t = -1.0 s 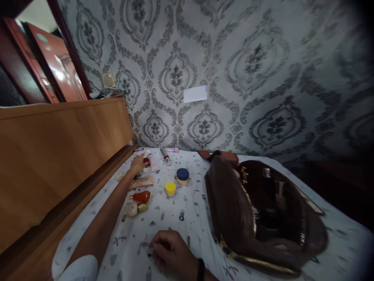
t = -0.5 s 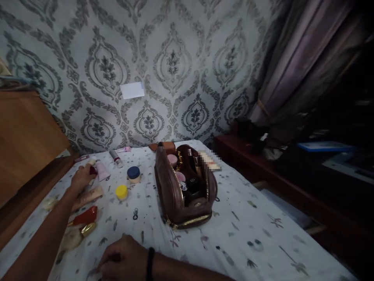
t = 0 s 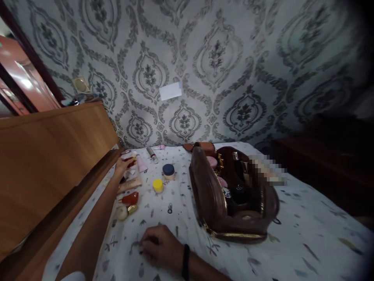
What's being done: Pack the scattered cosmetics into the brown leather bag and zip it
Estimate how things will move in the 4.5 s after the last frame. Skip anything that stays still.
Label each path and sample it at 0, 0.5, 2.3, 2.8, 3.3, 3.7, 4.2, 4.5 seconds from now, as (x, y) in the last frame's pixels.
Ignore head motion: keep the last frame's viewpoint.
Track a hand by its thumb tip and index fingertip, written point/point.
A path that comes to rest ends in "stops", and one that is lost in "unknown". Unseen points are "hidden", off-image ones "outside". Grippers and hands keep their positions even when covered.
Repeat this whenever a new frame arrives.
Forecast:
amber jar with gold lid: (131, 162) (144, 164) (150, 173) stops
left hand: (133, 158)/(130, 158) (144, 159)/(143, 159) (133, 163)/(128, 159) (136, 160)/(134, 159) (143, 163)/(135, 159) (145, 164)/(138, 159) unknown

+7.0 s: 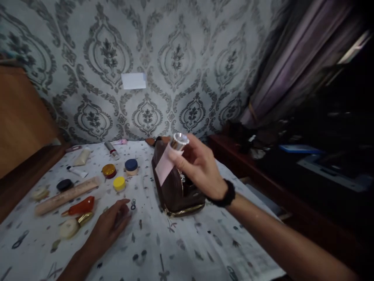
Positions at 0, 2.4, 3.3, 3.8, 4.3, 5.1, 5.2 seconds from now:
pink tube with silver cap: (170, 158) (183, 136) (198, 129) (180, 131) (187, 147) (190, 156) (190, 157)
right hand: (166, 153)/(170, 149) (181, 134)/(185, 128) (211, 122)/(214, 120) (193, 133)/(196, 129) (213, 149)/(214, 147) (211, 165)/(207, 165) (212, 166)/(207, 166)

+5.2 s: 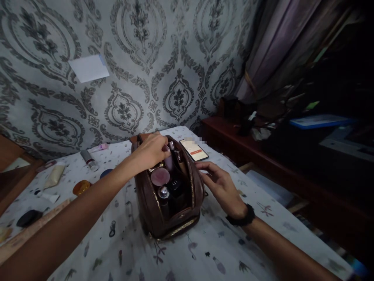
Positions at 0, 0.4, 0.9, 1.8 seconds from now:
left hand: (167, 152)/(166, 152) (158, 153)/(162, 156) (160, 153)/(163, 156) (164, 153)/(167, 157)
right hand: (197, 170)/(194, 167) (197, 175)/(194, 173) (195, 177)/(193, 176) (199, 177)/(196, 177)

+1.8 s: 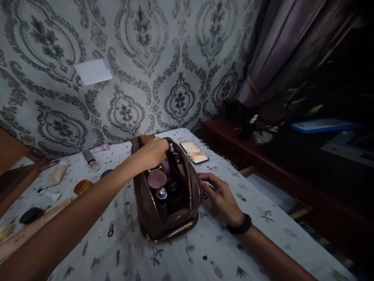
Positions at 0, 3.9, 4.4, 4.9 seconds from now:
beige jar with navy lid: (106, 173) (110, 177) (132, 146) (146, 156)
left hand: (163, 155)/(166, 159) (111, 179)/(113, 170) (133, 148)/(132, 131) unknown
right hand: (198, 180)/(196, 180) (147, 147)/(152, 152) (156, 149)/(152, 147) (165, 146)/(151, 132)

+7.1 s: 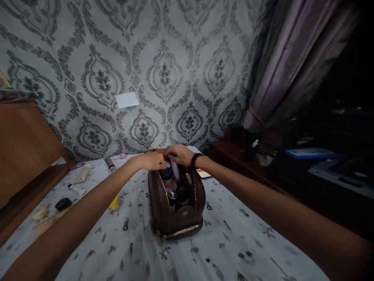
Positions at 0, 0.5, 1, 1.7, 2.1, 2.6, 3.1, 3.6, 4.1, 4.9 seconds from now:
left hand: (164, 167)/(158, 172) (163, 171)/(159, 174) (165, 172)/(161, 173) (165, 171)/(161, 173) (152, 156)/(152, 163) (127, 204)/(128, 212) (109, 203)/(108, 192) (116, 204)/(114, 195) (114, 206)/(115, 194) (117, 183)/(117, 177)
right hand: (173, 158)/(168, 157) (171, 161)/(165, 162) (171, 161)/(166, 163) (173, 160)/(168, 164) (176, 172)/(167, 172) (136, 260)/(126, 269) (121, 230)/(114, 234) (122, 231)/(115, 237) (119, 229)/(117, 238) (122, 230)/(116, 238)

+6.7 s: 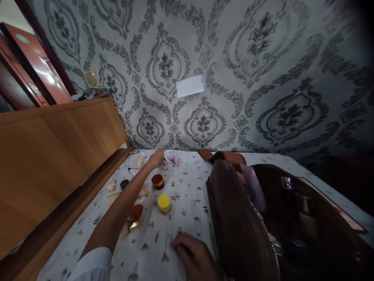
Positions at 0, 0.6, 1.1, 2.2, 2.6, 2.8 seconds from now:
cream tube with white cap: (138, 162) (141, 160) hidden (171, 244) (167, 244) (162, 238)
left hand: (163, 156)/(162, 152) (142, 164)/(138, 159) unknown
right hand: (177, 245)/(171, 252) (176, 244)/(170, 252) (178, 248)/(169, 247) (169, 255)/(169, 250) (164, 263)/(164, 249) (167, 260)/(165, 254)

